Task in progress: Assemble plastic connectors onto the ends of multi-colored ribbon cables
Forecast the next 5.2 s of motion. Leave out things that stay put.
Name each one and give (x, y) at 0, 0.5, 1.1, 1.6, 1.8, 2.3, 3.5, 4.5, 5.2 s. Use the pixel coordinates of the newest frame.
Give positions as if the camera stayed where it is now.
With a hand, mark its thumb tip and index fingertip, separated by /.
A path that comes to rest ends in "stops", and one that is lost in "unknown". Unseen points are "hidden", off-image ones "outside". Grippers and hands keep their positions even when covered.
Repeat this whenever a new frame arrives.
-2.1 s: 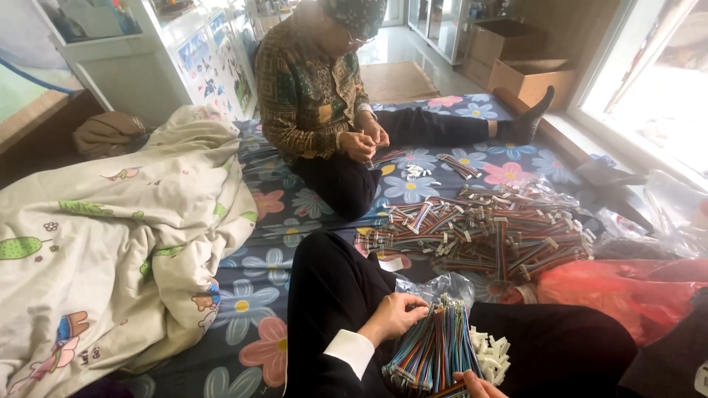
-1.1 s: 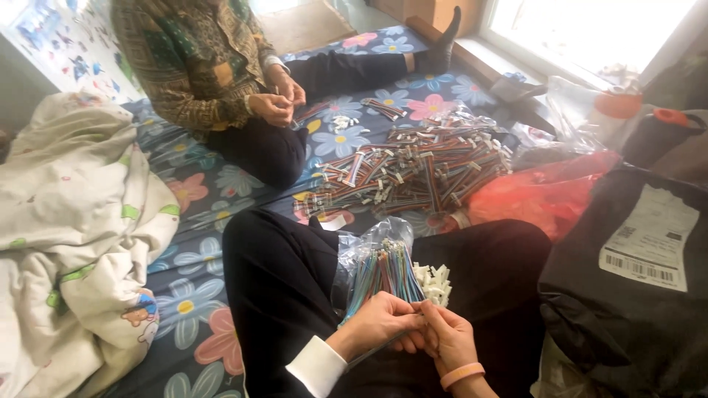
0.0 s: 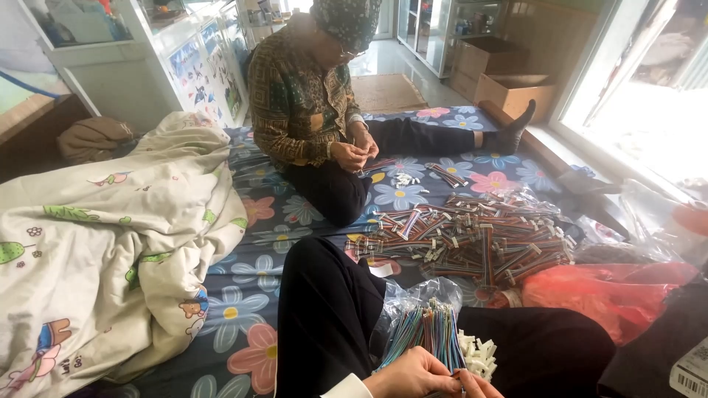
left hand: (464, 383)/(455, 396) (467, 384)/(445, 397) (466, 390)/outside outside (472, 388)/outside (471, 388)/(467, 397) (471, 389)/outside (461, 396)/outside (456, 390)/(460, 396)
right hand: (459, 375)/(452, 372) (461, 372)/(451, 374) (462, 378)/(450, 378) (467, 378)/(452, 379) (467, 375)/(456, 374) (487, 371)/outside (471, 373)/(466, 395) (475, 377)/(464, 379) (480, 374)/(463, 374)

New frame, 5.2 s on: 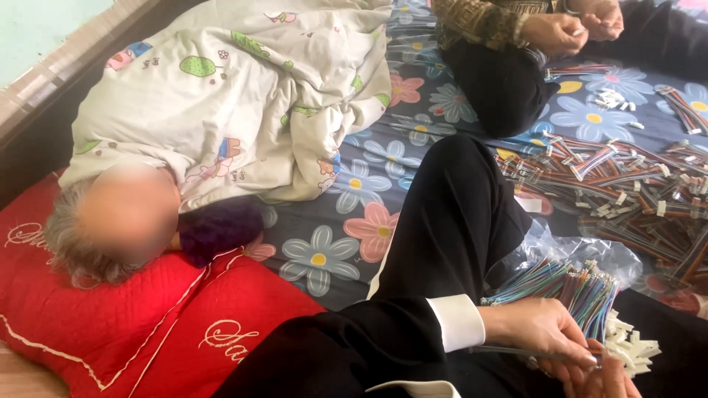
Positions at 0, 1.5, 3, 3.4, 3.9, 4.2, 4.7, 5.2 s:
multi-colored ribbon cable: (531, 353) (526, 355) (548, 360) (544, 362) (540, 361) (539, 358) (541, 359) (535, 353)
white plastic connector: hidden hidden (605, 375) (602, 374) (601, 388) (601, 393) (601, 394) (593, 390)
left hand: (596, 365)/(592, 371) (608, 374)/(579, 375) (624, 388)/(610, 396) (627, 390)/(615, 396) (608, 397)/outside (604, 396)/outside (607, 396)/outside (599, 392)/outside
right hand: (615, 359)/(588, 346) (591, 352)/(573, 339) (618, 384)/(612, 367) (603, 384)/(603, 356) outside/(598, 382) outside/(603, 386) outside/(602, 383) outside/(597, 384)

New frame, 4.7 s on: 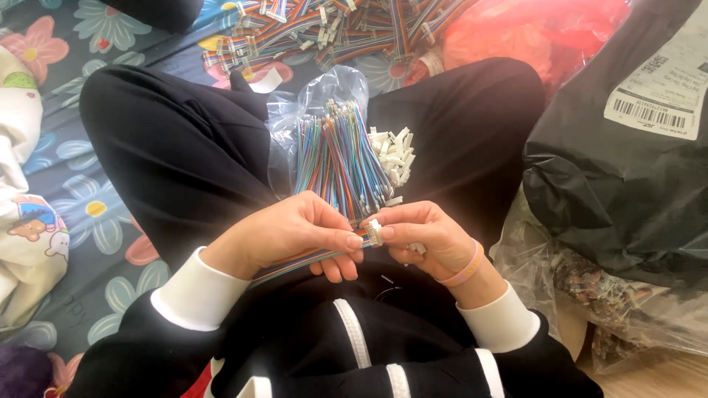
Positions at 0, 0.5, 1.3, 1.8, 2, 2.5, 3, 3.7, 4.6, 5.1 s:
multi-colored ribbon cable: (312, 258) (308, 254) (304, 251) (292, 250) (293, 250) (316, 230) (322, 232) (282, 246) (309, 217) (165, 181)
white plastic connector: (374, 231) (371, 231) (363, 233) (354, 235) (356, 236) (355, 226) (352, 227) (351, 229) (338, 215) (181, 140)
handful of white plastic connectors: (416, 248) (417, 249) (401, 230) (391, 231) (391, 231) (392, 224) hidden hidden hidden hidden
left hand: (360, 247)/(362, 260) (359, 245)/(359, 258) (355, 245)/(355, 258) (345, 248)/(347, 258) (349, 247)/(349, 259) (351, 233)/(340, 242) (348, 238)/(343, 251) (345, 231)/(338, 246) (323, 230)/(333, 211) (178, 173)/(152, 147)
right hand: (381, 234)/(370, 221) (383, 235)/(372, 222) (363, 236)/(363, 223) (353, 236)/(355, 223) (352, 240)/(355, 226) (358, 227)/(357, 216) (355, 229)/(352, 220) (354, 229)/(352, 221) (369, 214)/(365, 207) (394, 194)/(397, 199)

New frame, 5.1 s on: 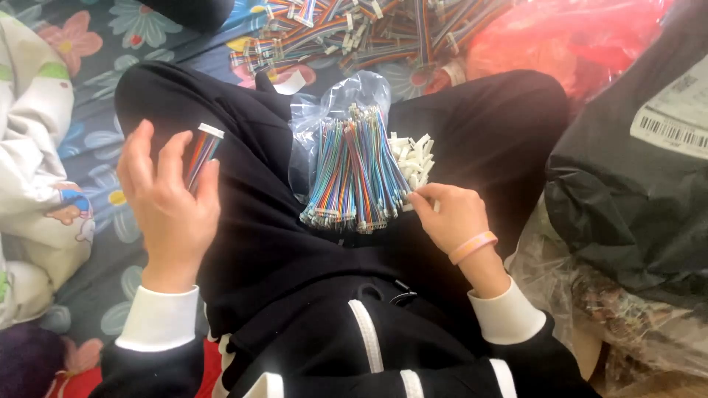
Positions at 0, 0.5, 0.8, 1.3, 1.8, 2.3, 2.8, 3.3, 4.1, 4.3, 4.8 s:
multi-colored ribbon cable: (195, 168) (185, 187) stops
multi-colored ribbon cable: hidden hidden hidden (304, 110) (356, 151) (344, 161) (340, 164) (363, 191) (350, 234) (354, 234) (358, 234)
handful of white plastic connectors: hidden hidden hidden (391, 257) (401, 235) hidden hidden hidden hidden hidden hidden
left hand: (208, 161)/(186, 135) (350, 233)/(339, 201) (336, 196)/(328, 195) (247, 90)/(247, 97) (369, 228)/(378, 220) (375, 213)/(388, 208) (341, 139)/(361, 151) (364, 133)/(372, 136) (389, 194)/(394, 193) (394, 197)/(399, 194) (401, 197)/(407, 196)
right hand: (413, 196)/(415, 201) (416, 215)/(416, 208) (443, 201)/(429, 194) (375, 236)/(362, 239) (382, 205)/(365, 204) (369, 226)/(366, 228) (386, 223)/(382, 233) (378, 257)/(376, 263) (380, 178)/(375, 167) (374, 180)/(371, 170) (388, 174)/(381, 167)

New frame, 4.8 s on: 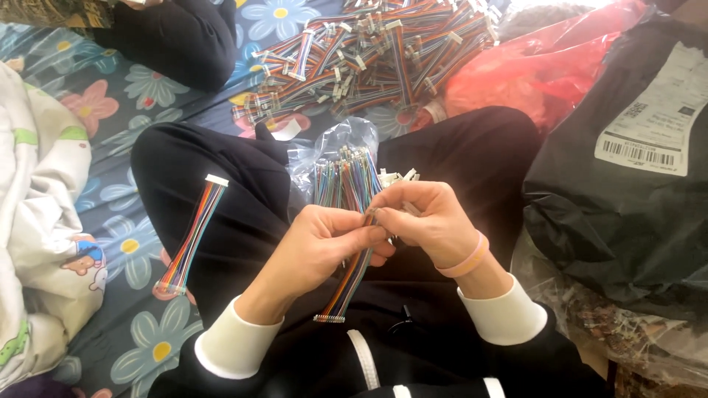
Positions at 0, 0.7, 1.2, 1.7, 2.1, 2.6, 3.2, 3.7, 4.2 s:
multi-colored ribbon cable: (352, 269) (354, 269) (353, 266) (336, 252) (323, 246) (322, 248) (329, 256) (342, 272) (330, 278)
handful of white plastic connectors: hidden hidden hidden hidden hidden hidden (442, 180) (409, 246) (414, 254)
left hand: (387, 232)/(393, 231) (383, 235)/(393, 236) (382, 234)/(388, 237) (364, 214)/(373, 217) (347, 206)/(352, 211) (346, 208)/(353, 214) (357, 217)/(365, 222) (377, 241)/(383, 247) (381, 253)/(383, 258)
right hand: (376, 213)/(369, 206) (374, 201)/(368, 210) (379, 191)/(358, 206) (401, 182)/(393, 185) (408, 172)/(414, 171) (382, 181)/(396, 183) (443, 147)/(428, 155) (390, 216)/(375, 217) (382, 241)/(373, 233)

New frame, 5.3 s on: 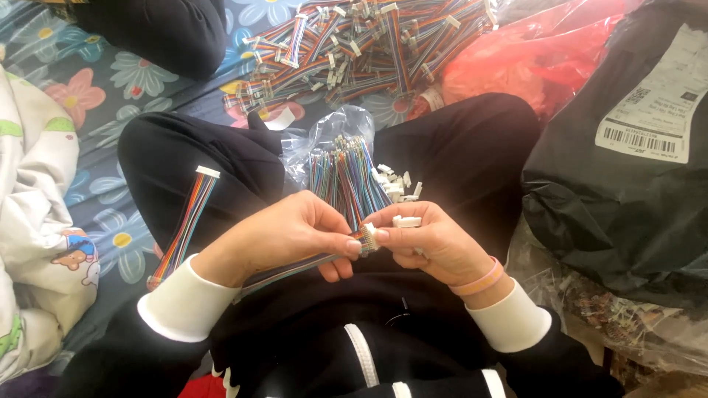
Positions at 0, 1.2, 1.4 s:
handful of white plastic connectors: (407, 224) (395, 238) (393, 236)
right hand: (377, 238)/(369, 226) (364, 245)/(361, 235) (363, 248)/(361, 238)

